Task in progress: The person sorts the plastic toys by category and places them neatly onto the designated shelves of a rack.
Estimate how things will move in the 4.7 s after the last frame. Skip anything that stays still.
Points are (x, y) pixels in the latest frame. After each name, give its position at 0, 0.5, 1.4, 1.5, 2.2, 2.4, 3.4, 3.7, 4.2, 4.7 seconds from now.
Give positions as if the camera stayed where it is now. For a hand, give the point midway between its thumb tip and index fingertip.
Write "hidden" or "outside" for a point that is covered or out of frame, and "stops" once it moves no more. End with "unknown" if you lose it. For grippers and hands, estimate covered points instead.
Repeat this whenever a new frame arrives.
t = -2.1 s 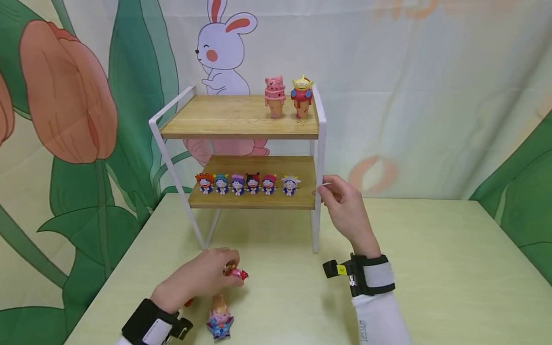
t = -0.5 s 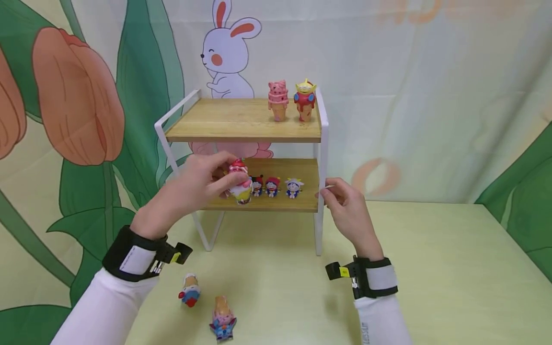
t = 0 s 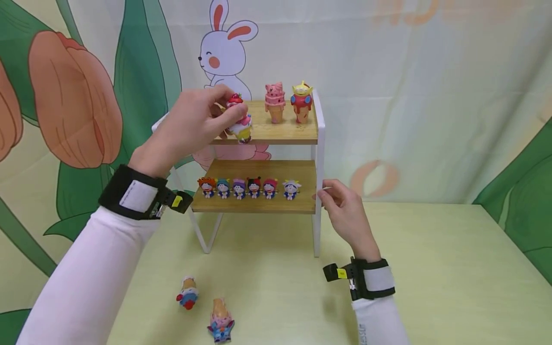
pink bear ice cream toy with yellow cone: (239, 119) (244, 98) (245, 102) stops
left hand: (241, 119) (244, 97) (247, 101) (249, 100) (251, 99) (252, 99) (216, 93) (186, 111) (156, 140) (183, 206)

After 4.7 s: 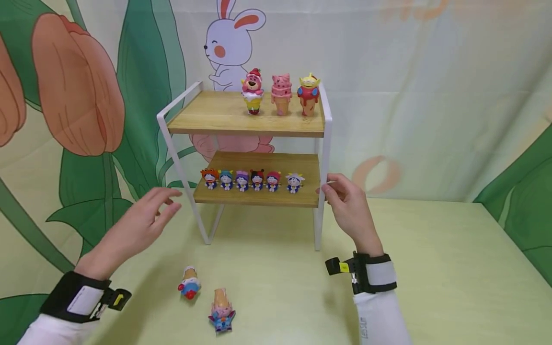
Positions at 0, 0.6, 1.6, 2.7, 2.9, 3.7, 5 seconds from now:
blue and white ice cream toy with red cap: (190, 284) (190, 284) (194, 285) (190, 270) (188, 263) (191, 230) (201, 145)
left hand: (186, 198) (204, 264) (204, 277) (201, 259) (198, 254) (202, 222) (210, 148)

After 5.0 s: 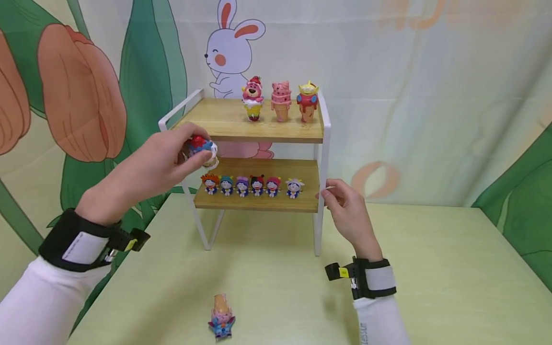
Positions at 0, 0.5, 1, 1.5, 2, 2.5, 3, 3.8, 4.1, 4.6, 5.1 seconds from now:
blue and white ice cream toy with red cap: (203, 150) (220, 105) (223, 97) (222, 100) stops
left hand: (211, 154) (227, 110) (229, 100) (226, 102) (231, 99) (230, 97) (232, 93) (215, 89) (200, 107) (206, 197) (216, 249)

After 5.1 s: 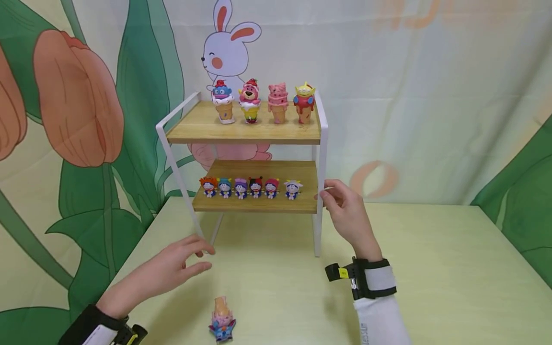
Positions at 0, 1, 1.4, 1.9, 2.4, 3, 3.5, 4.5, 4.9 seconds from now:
blue Stitch ice cream toy: (222, 320) (222, 320) (223, 330) (223, 334) (229, 323) (226, 270) (222, 228) (188, 111) (183, 93)
left hand: (216, 252) (233, 314) (232, 320) (233, 328) (231, 310) (233, 265) (228, 224) (196, 110) (188, 92)

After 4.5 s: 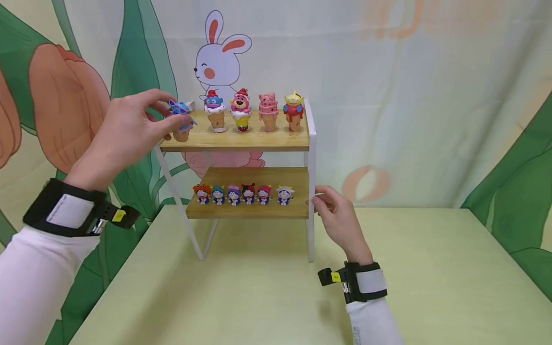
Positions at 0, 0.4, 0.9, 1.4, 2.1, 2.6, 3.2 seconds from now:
blue Stitch ice cream toy: (180, 120) (175, 102) (182, 107) (189, 113) stops
left hand: (188, 119) (181, 101) (185, 105) (191, 110) (190, 106) (178, 100) (200, 156)
right hand: (302, 193) (301, 193) (300, 193) (301, 193) (302, 193) (307, 195) (310, 203)

